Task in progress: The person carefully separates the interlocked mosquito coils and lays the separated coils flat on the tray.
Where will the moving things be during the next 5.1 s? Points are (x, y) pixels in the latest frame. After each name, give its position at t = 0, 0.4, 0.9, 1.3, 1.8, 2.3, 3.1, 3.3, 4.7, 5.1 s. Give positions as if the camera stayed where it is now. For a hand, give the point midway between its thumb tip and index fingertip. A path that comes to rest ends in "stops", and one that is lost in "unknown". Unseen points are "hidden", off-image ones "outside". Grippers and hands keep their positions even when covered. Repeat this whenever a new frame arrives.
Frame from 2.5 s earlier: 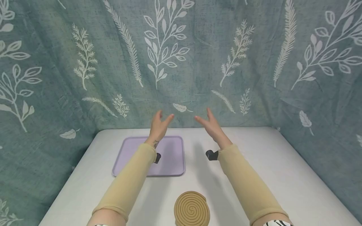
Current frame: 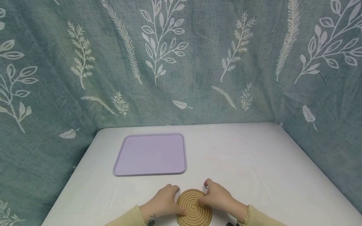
tan spiral mosquito coil: (193, 208) (194, 207) (194, 207) (193, 206) (189, 199) (186, 168) (182, 123) (181, 122) (176, 127) (176, 127)
tan spiral mosquito coil: (195, 208) (195, 207) (195, 207) (194, 206) (190, 199) (187, 168) (183, 123) (182, 122) (177, 127) (178, 127)
left hand: (187, 198) (187, 198) (188, 199) (187, 200) (188, 195) (186, 167) (180, 124) (181, 122) (177, 122) (177, 122)
right hand: (204, 191) (203, 193) (203, 196) (201, 194) (199, 187) (199, 162) (195, 122) (195, 121) (188, 125) (192, 123)

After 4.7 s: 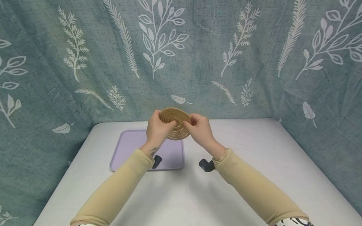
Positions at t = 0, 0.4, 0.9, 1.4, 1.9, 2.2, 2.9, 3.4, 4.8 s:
tan spiral mosquito coil: (175, 124) (175, 124) (179, 126) (181, 129) (183, 130) (184, 131) (184, 130) (185, 130) (189, 129)
tan spiral mosquito coil: (176, 124) (177, 124) (182, 126) (184, 129) (184, 132) (185, 133) (186, 132) (186, 133) (189, 132)
left hand: (176, 118) (176, 118) (181, 118) (185, 120) (186, 124) (187, 125) stops

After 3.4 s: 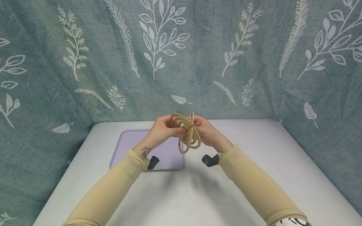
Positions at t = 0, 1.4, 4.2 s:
tan spiral mosquito coil: (187, 133) (190, 132) (192, 128)

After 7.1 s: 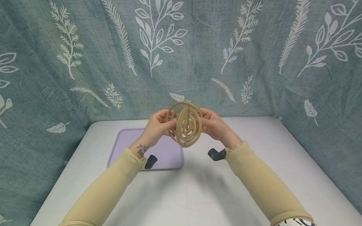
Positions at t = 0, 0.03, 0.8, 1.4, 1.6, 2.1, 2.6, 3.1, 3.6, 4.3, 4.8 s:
tan spiral mosquito coil: (183, 122) (184, 122) (184, 133) (183, 128) (184, 129) (183, 132) (184, 126) (181, 117) stops
tan spiral mosquito coil: (189, 126) (189, 127) (190, 134) (190, 129) (191, 131) (190, 133) (191, 126) (188, 119) stops
left hand: (183, 121) (183, 122) (183, 130) (184, 126) (185, 127) (184, 129) (184, 123) (184, 118) (184, 122) stops
right hand: (198, 118) (198, 118) (198, 123) (196, 119) (194, 122) (193, 126) (193, 118) (192, 117) (192, 120) stops

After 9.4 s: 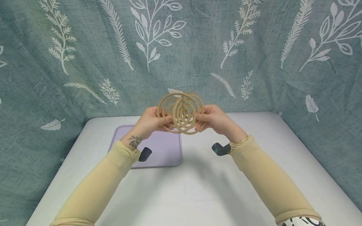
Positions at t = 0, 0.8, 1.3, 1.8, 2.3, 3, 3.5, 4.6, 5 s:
tan spiral mosquito coil: (176, 113) (178, 115) (179, 113) (176, 110) (176, 112) (174, 110) (170, 103) (161, 101) (133, 104)
tan spiral mosquito coil: (188, 114) (190, 117) (193, 113) (190, 111) (191, 112) (191, 110) (194, 104) (203, 99) (230, 95)
left hand: (178, 118) (180, 114) (180, 112) (178, 110) (178, 111) (176, 109) (172, 104) (162, 105) (135, 107)
right hand: (198, 117) (202, 110) (205, 105) (201, 108) (202, 109) (202, 107) (205, 103) (216, 100) (243, 97)

